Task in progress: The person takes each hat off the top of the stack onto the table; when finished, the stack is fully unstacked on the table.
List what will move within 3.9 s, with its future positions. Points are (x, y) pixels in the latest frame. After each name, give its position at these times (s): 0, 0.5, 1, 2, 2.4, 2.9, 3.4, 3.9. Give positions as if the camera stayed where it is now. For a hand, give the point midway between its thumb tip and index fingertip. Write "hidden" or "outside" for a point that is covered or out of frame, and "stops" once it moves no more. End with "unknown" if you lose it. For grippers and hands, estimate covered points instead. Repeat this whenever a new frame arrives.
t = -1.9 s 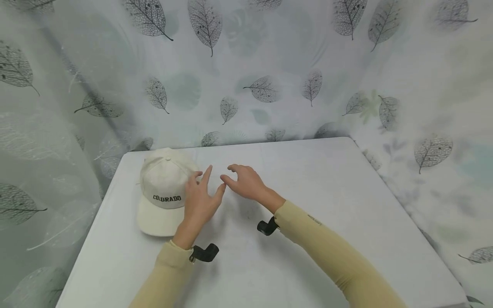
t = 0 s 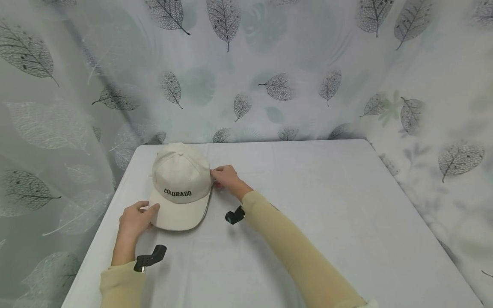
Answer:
cream COLORADO baseball cap: (180, 186) (181, 184) (181, 183) (193, 161) (235, 154) (290, 164) (323, 172) (337, 176)
left hand: (153, 205) (151, 204) (150, 202) (165, 181) (209, 173) (268, 182) (302, 192) (318, 197)
right hand: (212, 172) (212, 171) (211, 173) (224, 143) (263, 137) (317, 149) (350, 157) (365, 162)

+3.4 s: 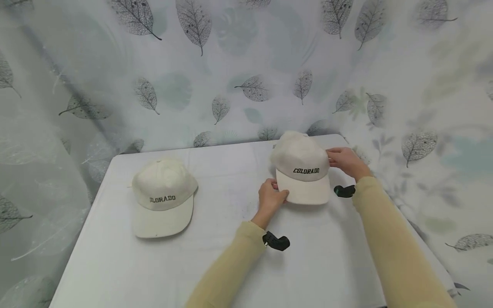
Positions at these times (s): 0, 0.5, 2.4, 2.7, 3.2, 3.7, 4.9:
cream COLORADO baseball cap: (302, 167) (315, 170) (318, 176) stops
left hand: (284, 188) (300, 191) (281, 181) (252, 164) (169, 158) (123, 209) (137, 210)
right hand: (326, 151) (340, 154) unknown

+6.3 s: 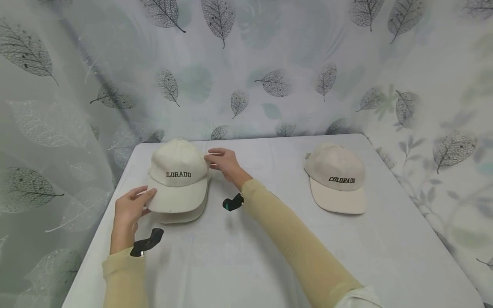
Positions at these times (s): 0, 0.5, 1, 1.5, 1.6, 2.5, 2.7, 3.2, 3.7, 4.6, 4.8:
greenish-white COLORADO baseball cap: (179, 172) (181, 165) (185, 160) (190, 154) (191, 153) (196, 146) (204, 143) (239, 145) (274, 157) (282, 170) (282, 170)
left hand: (151, 187) (153, 178) (156, 171) (161, 165) (161, 163) (168, 154) (176, 152) (214, 154) (252, 168) (263, 183) (264, 183)
right hand: (208, 154) (210, 143) (213, 138) (215, 131) (216, 130) (221, 122) (229, 119) (265, 123) (300, 136) (308, 151) (308, 152)

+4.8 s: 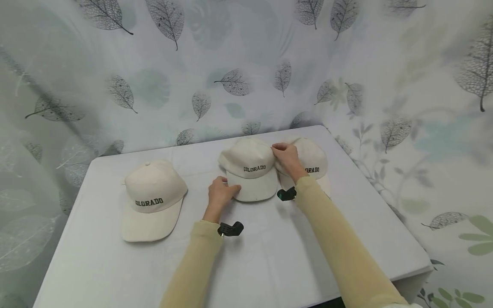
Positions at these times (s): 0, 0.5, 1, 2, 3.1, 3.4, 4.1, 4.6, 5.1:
cream COLORADO baseball cap: (153, 198) (153, 198) (153, 198) (153, 198) (137, 198) (136, 198) (130, 198) (123, 195) (128, 193)
left hand: (234, 183) (236, 184) (222, 174) (116, 215) (125, 225) (125, 225) (125, 221) (122, 214) (122, 210)
right hand: (274, 147) (275, 149) (273, 135) (189, 166) (181, 175) (180, 174) (177, 173) (173, 169) (173, 167)

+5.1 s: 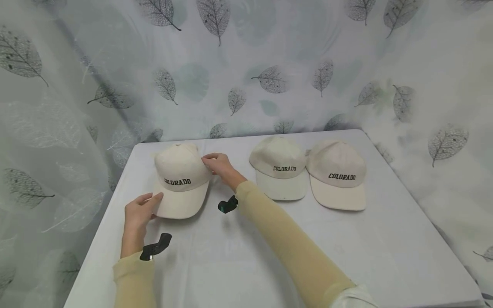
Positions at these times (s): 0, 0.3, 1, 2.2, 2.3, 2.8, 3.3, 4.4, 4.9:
cream COLORADO baseball cap: (181, 178) (184, 175) (181, 174) (227, 154) (230, 156) (239, 166) (235, 169) stops
left hand: (158, 194) (160, 190) (157, 188) (201, 168) (206, 170) (220, 182) (216, 185) (210, 185) (152, 193)
right hand: (205, 158) (207, 156) (204, 153) (247, 134) (251, 135) (257, 143) (254, 151) (256, 146) (213, 135)

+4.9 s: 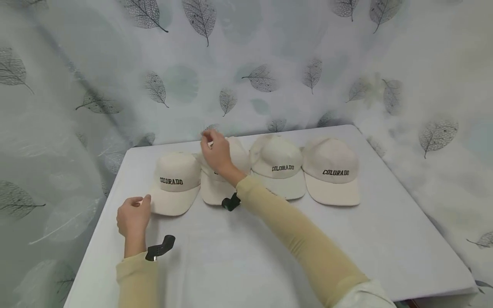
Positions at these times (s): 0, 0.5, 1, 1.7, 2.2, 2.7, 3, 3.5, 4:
cream COLORADO baseball cap: (176, 181) (176, 181) (174, 182) (171, 182) (170, 182) (163, 178) (164, 173) (165, 174) (166, 177)
left hand: (146, 197) (148, 203) (146, 207) (146, 208) (146, 208) (141, 205) (141, 200) (144, 202) (145, 203)
right hand: (205, 136) (191, 153) (199, 155) (197, 161) (197, 160) (191, 159) (191, 156) (190, 158) (191, 160)

